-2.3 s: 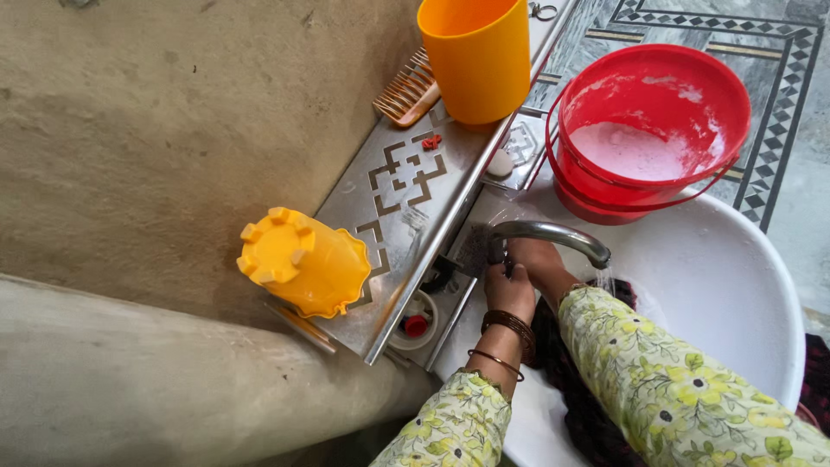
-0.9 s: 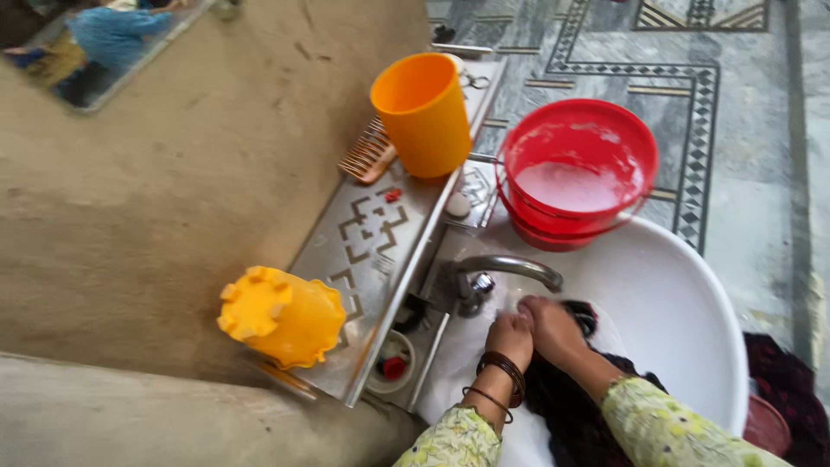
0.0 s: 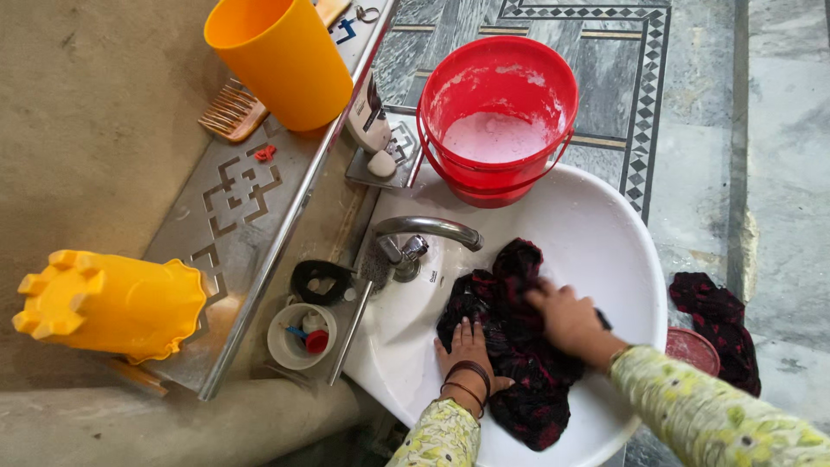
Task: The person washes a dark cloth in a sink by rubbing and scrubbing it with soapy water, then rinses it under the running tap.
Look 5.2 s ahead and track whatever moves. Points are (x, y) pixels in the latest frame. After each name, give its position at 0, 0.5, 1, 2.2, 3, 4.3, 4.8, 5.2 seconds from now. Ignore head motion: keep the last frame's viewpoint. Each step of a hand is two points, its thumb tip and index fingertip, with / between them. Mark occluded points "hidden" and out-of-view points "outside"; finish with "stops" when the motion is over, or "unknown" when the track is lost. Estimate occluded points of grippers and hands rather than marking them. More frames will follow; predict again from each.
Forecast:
dark cloth with red pattern: (516, 344) (514, 354) (513, 350) (507, 338) (519, 334) (521, 327) (521, 342) (530, 331)
left hand: (512, 388)/(474, 320) (505, 392)/(472, 324) (504, 394)/(473, 326) (502, 383)/(471, 321) (500, 387)/(473, 330) (519, 273)/(521, 288) (509, 300)/(484, 286) (514, 311)/(515, 303)
right hand: (548, 326)/(530, 297) (557, 345)/(523, 322) (546, 323)/(533, 304) (531, 337)/(512, 323) (561, 302)/(557, 287) (538, 293)/(536, 301) (539, 302)/(559, 293) (528, 315)/(527, 314)

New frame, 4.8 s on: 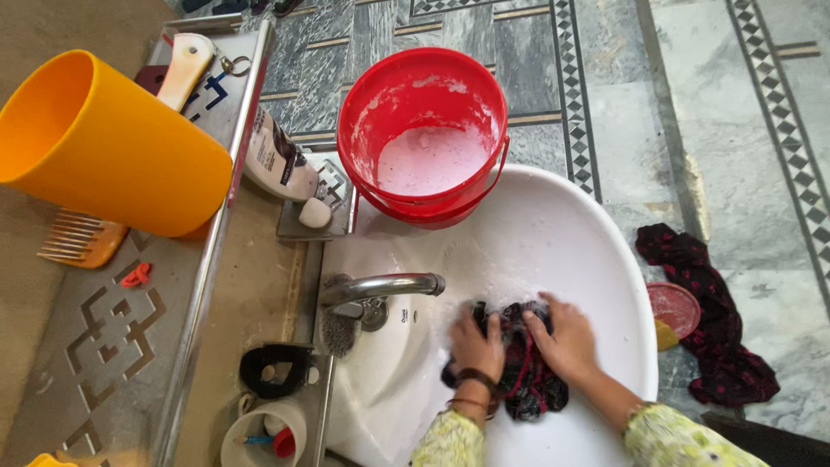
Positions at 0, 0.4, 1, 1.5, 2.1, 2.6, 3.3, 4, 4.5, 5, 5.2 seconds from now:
dark cloth with red pattern: (519, 361) (523, 348) (510, 332) (513, 352) (510, 355) (508, 346) (514, 344) (512, 346) (511, 353) (522, 337) (514, 355)
left hand: (494, 311)/(464, 301) (502, 324)/(501, 314) (495, 309)/(491, 300) (491, 277)/(500, 285) (493, 286)/(498, 289) (461, 310)/(454, 302) (469, 320)/(465, 305) (484, 301)/(467, 288) (482, 305)/(468, 293) (501, 316)/(505, 314) (463, 322)/(456, 312)
right hand: (525, 311)/(542, 293) (518, 329)/(516, 325) (513, 311)/(520, 310) (508, 279)/(509, 294) (498, 284)/(505, 286) (535, 288)/(543, 288) (525, 290)/(538, 279) (504, 290)/(517, 291) (527, 300)/(522, 304) (501, 322)/(503, 310) (544, 300)/(553, 297)

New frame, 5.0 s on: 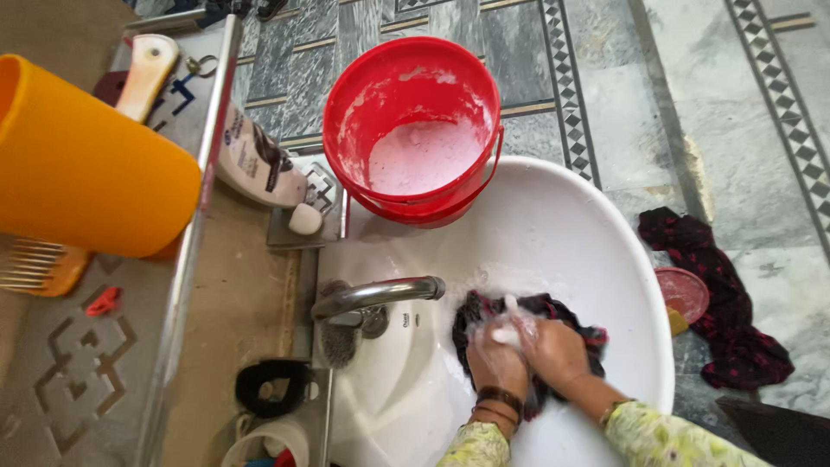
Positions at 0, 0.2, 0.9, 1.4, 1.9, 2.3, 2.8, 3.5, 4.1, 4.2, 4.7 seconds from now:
dark cloth with red pattern: (529, 344) (522, 364) (526, 356) (526, 360) (526, 365) (531, 355) (524, 360) (521, 346) (524, 346) (528, 365) (526, 359)
left hand: (506, 323)/(510, 320) (468, 332)/(459, 321) (452, 313)/(457, 304) (494, 335)/(487, 329) (499, 302)/(480, 295) (507, 322)/(501, 314) (481, 316)/(471, 307) (479, 313)/(460, 298) (505, 320)/(503, 317) (497, 340)/(494, 339) (495, 316)/(486, 300)
right hand: (506, 329)/(508, 316) (551, 304)/(559, 300) (551, 311)/(569, 296) (490, 320)/(507, 327) (515, 304)/(537, 304) (517, 311)/(523, 321) (535, 315)/(546, 291) (497, 317)/(489, 285) (527, 307)/(523, 308) (501, 320)/(513, 331) (520, 322)/(536, 300)

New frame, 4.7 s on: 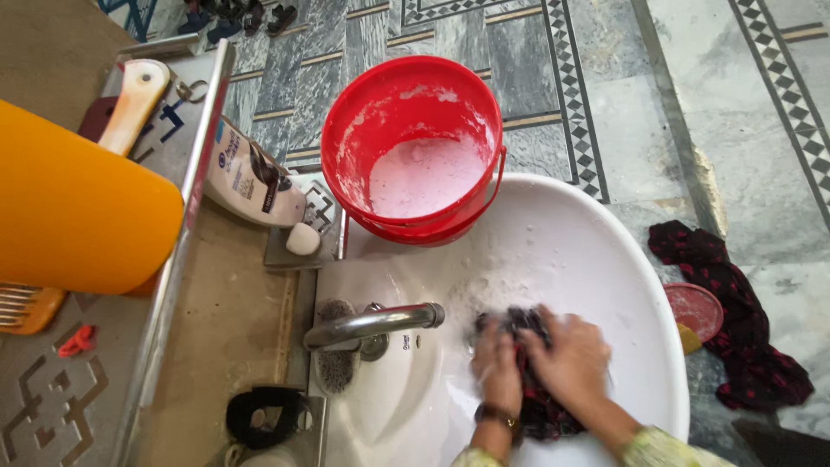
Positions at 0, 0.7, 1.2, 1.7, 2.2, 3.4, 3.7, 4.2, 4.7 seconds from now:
dark cloth with red pattern: (533, 376) (522, 362) (530, 363) (522, 375) (521, 346) (530, 373) (507, 361) (517, 340) (517, 354)
left hand: (501, 330)/(492, 313) (472, 332)/(465, 323) (521, 324)/(489, 308) (461, 345)/(459, 341) (508, 312)/(497, 308) (511, 357)/(502, 343) (459, 332)/(462, 326) (510, 326)/(508, 320) (488, 319)/(474, 300)
right hand: (527, 338)/(543, 315) (513, 346)/(500, 314) (535, 312)/(539, 297) (527, 358)/(506, 324) (535, 310)/(530, 319) (499, 317)/(506, 320) (521, 342)/(522, 315) (509, 324)/(513, 314) (519, 328)/(546, 283)

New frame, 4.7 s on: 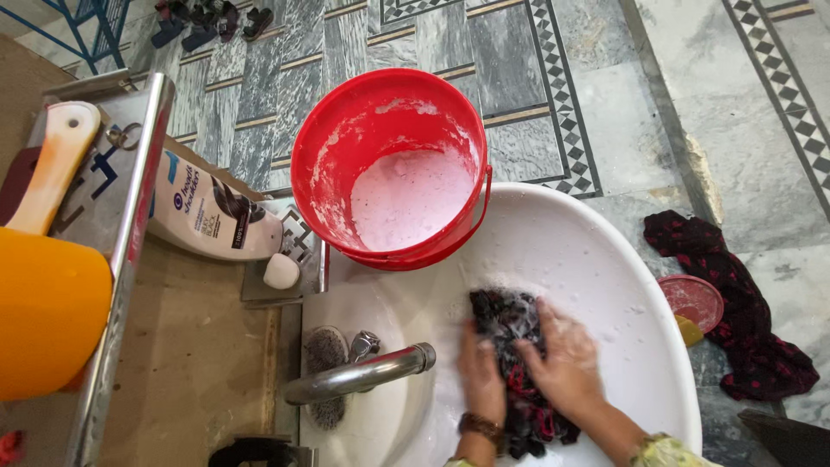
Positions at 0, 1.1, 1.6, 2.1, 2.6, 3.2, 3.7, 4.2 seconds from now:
dark cloth with red pattern: (516, 370) (526, 378) (520, 379) (528, 373) (525, 384) (524, 359) (514, 370) (527, 356)
left hand: (484, 334)/(468, 313) (494, 313)/(490, 299) (499, 339)/(485, 327) (495, 309)/(504, 310) (496, 336)/(494, 327) (507, 323)/(507, 332) (462, 349)/(459, 330) (505, 334)/(506, 330)
right hand: (516, 342)/(542, 293) (502, 308)/(514, 296) (506, 329)/(508, 321) (510, 300)/(513, 310) (495, 289)/(504, 303) (531, 321)/(536, 332) (510, 359)/(501, 320) (534, 335)/(537, 327)

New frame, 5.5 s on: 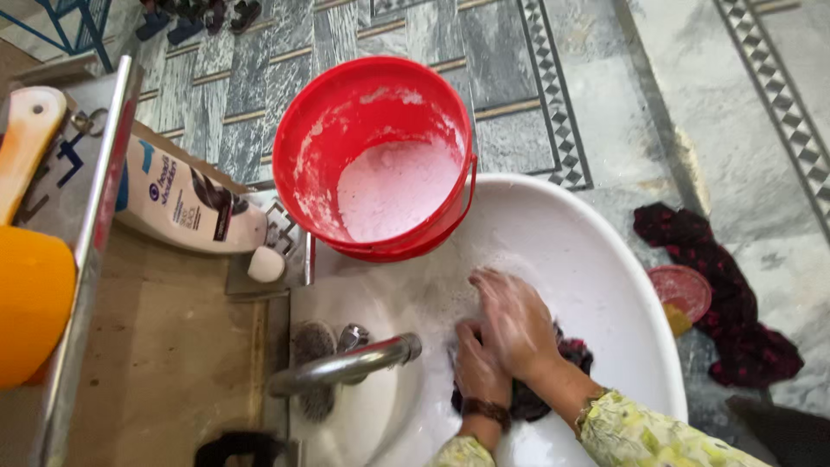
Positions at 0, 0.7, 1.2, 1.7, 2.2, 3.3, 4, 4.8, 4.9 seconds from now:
dark cloth with red pattern: (521, 370) (510, 361) (496, 362) (513, 354) (510, 362) (504, 346) (511, 348) (505, 359) (505, 349)
left hand: (490, 334)/(484, 335) (491, 329)/(494, 320) (457, 352)/(443, 331) (512, 331)/(494, 319) (475, 330)/(463, 313) (497, 324)/(480, 302) (468, 299)/(466, 300) (478, 287)/(473, 279) (477, 283)/(484, 297)
right hand: (489, 306)/(491, 295) (491, 318)/(496, 310) (509, 342)/(511, 320) (511, 321)/(516, 308) (522, 334)/(530, 312) (502, 308)/(508, 319) (518, 275)/(522, 303) (483, 297)/(505, 282) (503, 288)/(505, 289)

